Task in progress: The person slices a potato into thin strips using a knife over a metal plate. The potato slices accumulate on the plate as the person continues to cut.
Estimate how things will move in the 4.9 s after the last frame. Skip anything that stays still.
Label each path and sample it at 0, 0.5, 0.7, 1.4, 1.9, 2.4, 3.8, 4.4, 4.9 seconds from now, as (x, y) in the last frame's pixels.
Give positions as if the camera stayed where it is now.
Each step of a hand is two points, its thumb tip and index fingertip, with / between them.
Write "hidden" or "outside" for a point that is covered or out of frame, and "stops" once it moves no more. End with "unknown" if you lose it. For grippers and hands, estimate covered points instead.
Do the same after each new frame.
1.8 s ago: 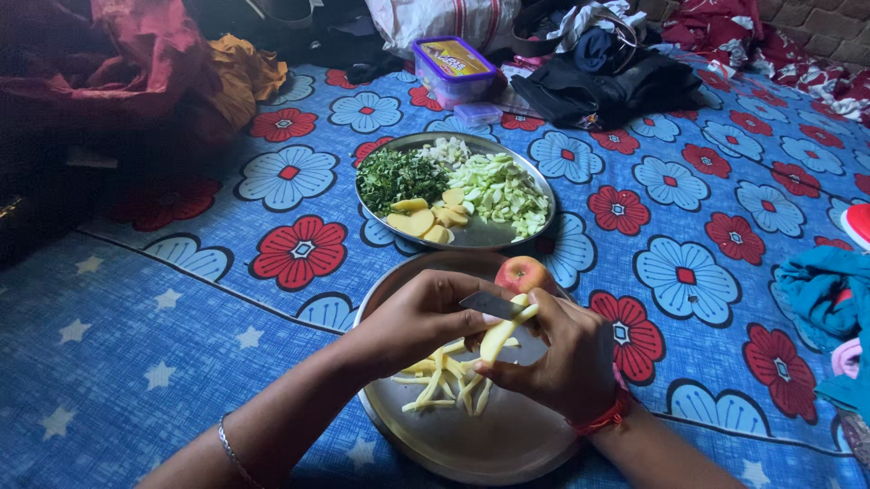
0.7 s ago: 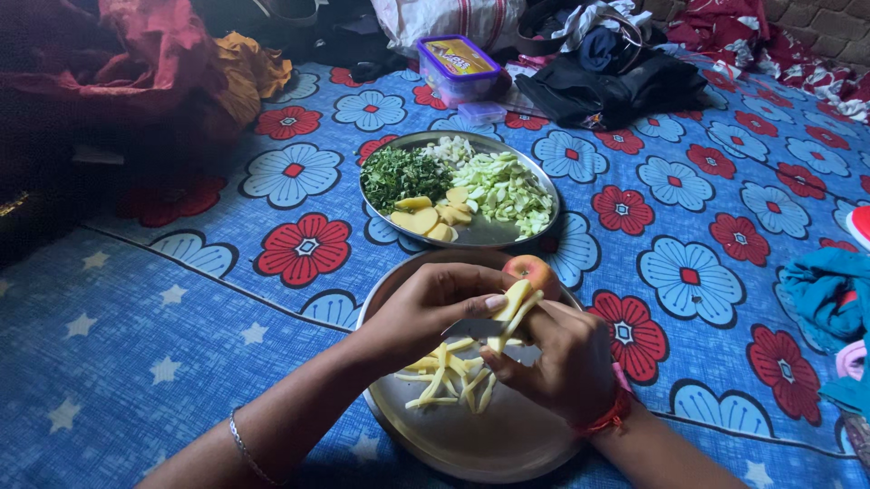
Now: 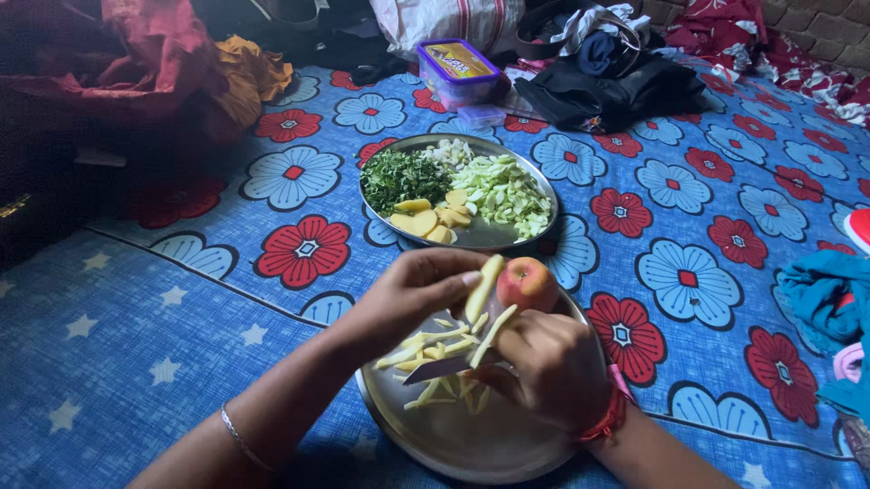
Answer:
small kitchen knife: (451, 365) (457, 353) (461, 342) (517, 279) (514, 285) (508, 285) (490, 295) (494, 296) (478, 324)
peeled potato slice: (483, 288) (464, 272) (465, 273) (483, 314) (482, 319) (484, 319) (488, 318) (499, 312) (503, 294)
left hand: (474, 277)/(496, 269) (457, 262)/(478, 257) (458, 264)/(479, 258) (474, 308)/(503, 298) (476, 311)/(507, 303) (483, 310)/(505, 311) (484, 311)/(511, 298) (488, 307)/(512, 284) (496, 287)/(518, 274)
right hand: (462, 376)/(490, 339) (468, 363)/(490, 326) (470, 351)/(495, 311) (501, 309)/(525, 284) (496, 308)/(518, 277) (497, 308)/(524, 284) (466, 355)/(519, 293) (470, 347)/(511, 292) (475, 337)/(514, 324)

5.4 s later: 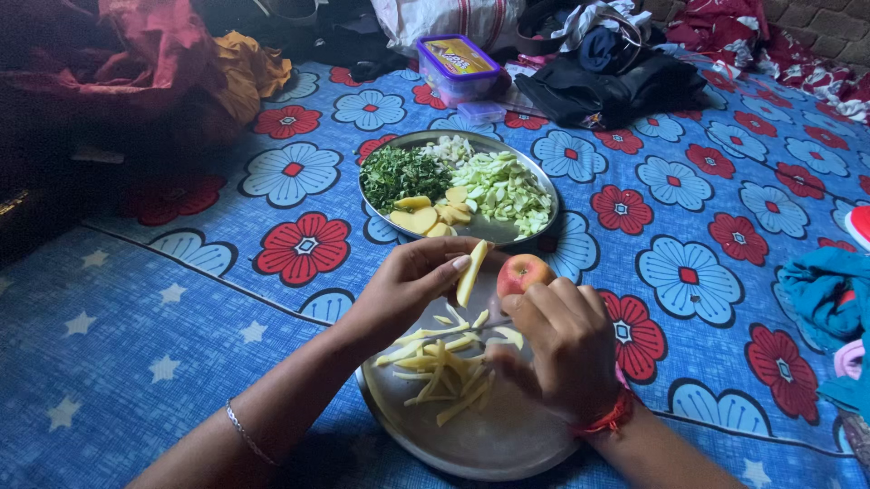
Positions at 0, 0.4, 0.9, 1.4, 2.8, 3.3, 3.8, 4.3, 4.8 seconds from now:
small kitchen knife: (484, 340) (499, 306) (516, 270) (516, 281) (495, 284) (492, 287) (481, 315) (490, 299) (511, 283)
peeled potato slice: (470, 273) (474, 279) (488, 308) (488, 315) (488, 308) (492, 318) (488, 308) (489, 310) (482, 299)
left hand: (464, 262)/(483, 248) (467, 270)/(488, 257) (486, 296)/(511, 287) (490, 302)/(512, 300) (491, 295)/(505, 306) (483, 299)/(501, 294) (485, 296)/(506, 282) (478, 311)/(498, 279) (472, 286)/(495, 267)
right hand: (482, 347)/(510, 310) (476, 337)/(514, 292) (483, 323)/(528, 286) (486, 322)/(517, 266) (492, 308)/(521, 272) (521, 293)/(530, 292) (497, 326)/(507, 313) (500, 320)/(509, 293) (511, 300)/(517, 286)

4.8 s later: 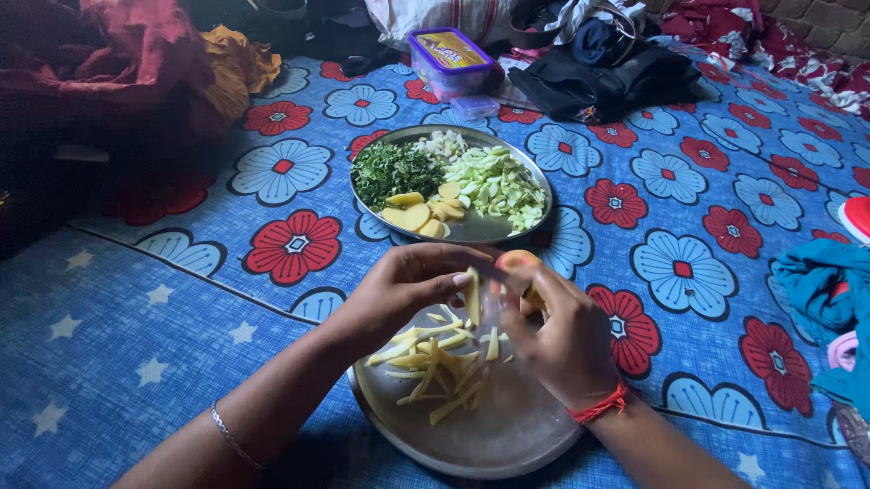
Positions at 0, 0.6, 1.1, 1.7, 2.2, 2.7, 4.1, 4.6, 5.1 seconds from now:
small kitchen knife: (503, 278) (498, 266) (502, 264) (489, 273) (489, 282) (478, 284) (472, 288) (479, 304) (500, 282)
peeled potato slice: (473, 295) (474, 296) (476, 287) (481, 299) (482, 302) (487, 295) (495, 282) (466, 253) (479, 270)
left hand: (463, 282)/(486, 262) (466, 285)/(484, 274) (472, 287)/(488, 285) (491, 307)/(487, 296) (492, 306)/(484, 305) (496, 304)/(494, 293) (505, 299)/(513, 287) (468, 269)/(477, 258) (464, 278)/(475, 272)
right hand: (502, 296)/(509, 281) (475, 317)/(500, 267) (482, 307)/(511, 269) (451, 338)/(509, 261) (457, 334)/(511, 276) (463, 327)/(505, 283) (478, 311)/(518, 302) (477, 316)/(507, 293) (490, 297)/(518, 295)

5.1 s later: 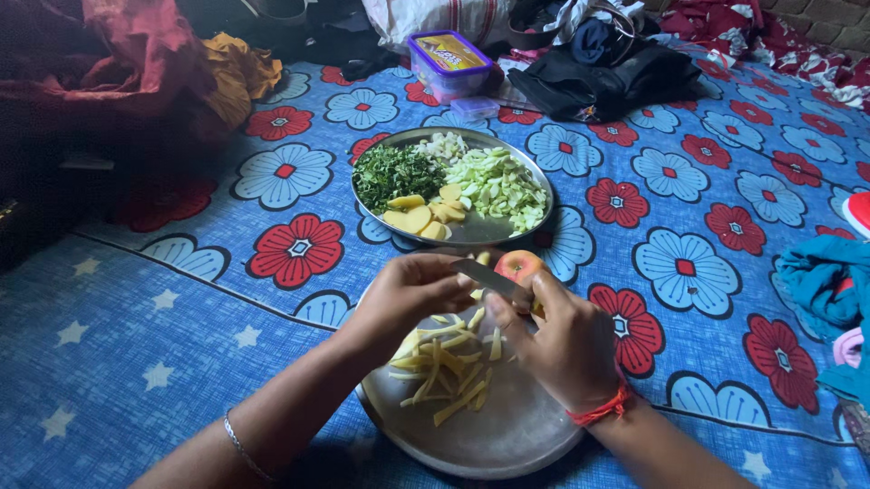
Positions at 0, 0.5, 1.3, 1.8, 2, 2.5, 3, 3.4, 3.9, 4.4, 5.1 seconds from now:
small kitchen knife: (500, 284) (514, 281) (503, 268) (506, 267) (506, 266) (506, 264) (506, 266) (505, 264) (496, 275) (496, 281) (478, 283)
peeled potato slice: (480, 272) (488, 303) (488, 293) (472, 291) (470, 285) (480, 294) (484, 301) (482, 295) (481, 292) (484, 298) (486, 297)
left hand: (464, 280)/(476, 274) (481, 306)/(492, 292) (478, 288)/(498, 291) (472, 285)/(480, 293) (473, 285)/(473, 293) (472, 291)/(485, 270) (478, 296)/(494, 288) (482, 307)/(490, 294) (480, 299)/(482, 292) (482, 306)/(484, 299) (486, 307)/(493, 295)
right hand: (491, 299)/(519, 296) (508, 293)/(504, 285) (488, 301)/(510, 261) (495, 295)/(507, 261) (495, 297)/(507, 267) (496, 296)/(510, 260) (491, 299)/(507, 265) (491, 300)/(510, 261) (494, 295)/(508, 278) (491, 299)/(521, 292) (490, 305)/(524, 291)

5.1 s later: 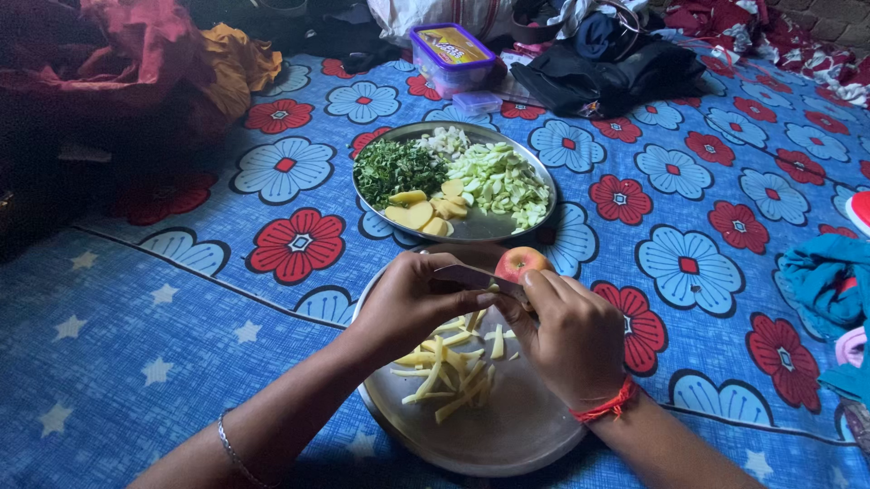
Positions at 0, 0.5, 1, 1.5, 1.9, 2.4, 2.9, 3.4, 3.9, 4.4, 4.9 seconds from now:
small kitchen knife: (481, 278) (480, 280) (485, 285) (494, 284) (531, 266) (509, 267) (504, 272) (497, 279) (477, 293) (464, 326) (460, 321)
peeled potato slice: (489, 293) (485, 294) (483, 301) (482, 290) (484, 283) (485, 296) (484, 300) (490, 294) (492, 288) (480, 284) (466, 272)
left hand: (489, 303)/(496, 291) (492, 306)/(496, 290) (483, 303)/(493, 274) (485, 296)/(478, 267) (478, 281)/(496, 275) (480, 286)/(501, 282) (486, 286)/(497, 293) (485, 283)/(505, 271) (482, 303)/(504, 269) (469, 272)/(490, 258) (460, 261)/(477, 253)
right hand: (493, 301)/(527, 287) (460, 335)/(519, 288) (467, 326)/(517, 288) (489, 308)/(508, 298) (523, 287)/(517, 276) (493, 308)/(506, 271) (477, 331)/(511, 265) (468, 327)/(510, 263) (471, 324)/(512, 295) (466, 342)/(510, 320) (486, 315)/(519, 314)

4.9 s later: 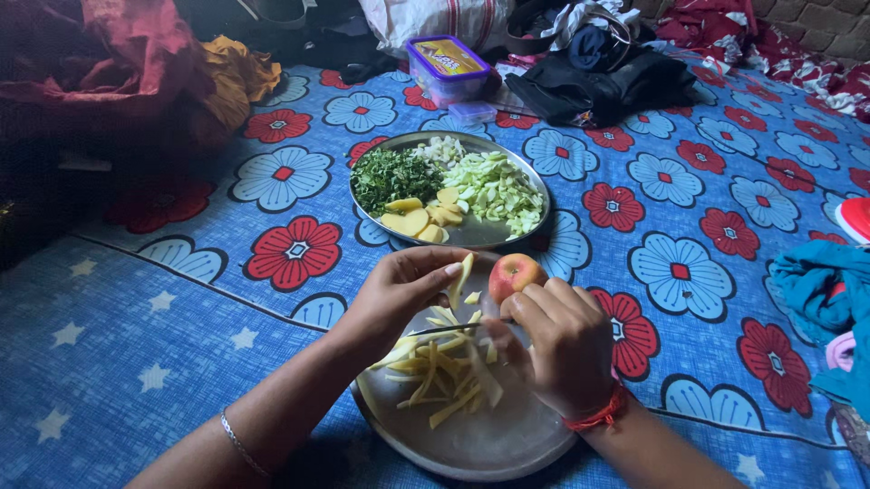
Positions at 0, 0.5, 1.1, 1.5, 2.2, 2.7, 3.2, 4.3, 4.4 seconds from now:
small kitchen knife: (455, 327) (500, 272) (497, 284) (493, 283) (493, 285) (478, 294) (481, 299) (495, 310) (496, 310)
peeled potato slice: (461, 278) (478, 306) (481, 310) (487, 298) (488, 297) (494, 297) (500, 298) (496, 289) (494, 288)
left hand: (455, 268)/(472, 260) (471, 292)/(491, 291) (478, 301)/(484, 308) (469, 295)/(477, 306) (485, 312)/(486, 297) (485, 310)/(491, 294) (491, 315)/(492, 288) (489, 308)/(487, 294) (488, 307)/(484, 294)
right hand: (481, 320)/(513, 320) (485, 312)/(512, 269) (484, 312)/(512, 293) (486, 303)/(512, 292) (488, 302)/(514, 289) (469, 333)/(511, 304) (470, 325)/(517, 303) (472, 319)/(511, 303) (473, 317)/(514, 304)

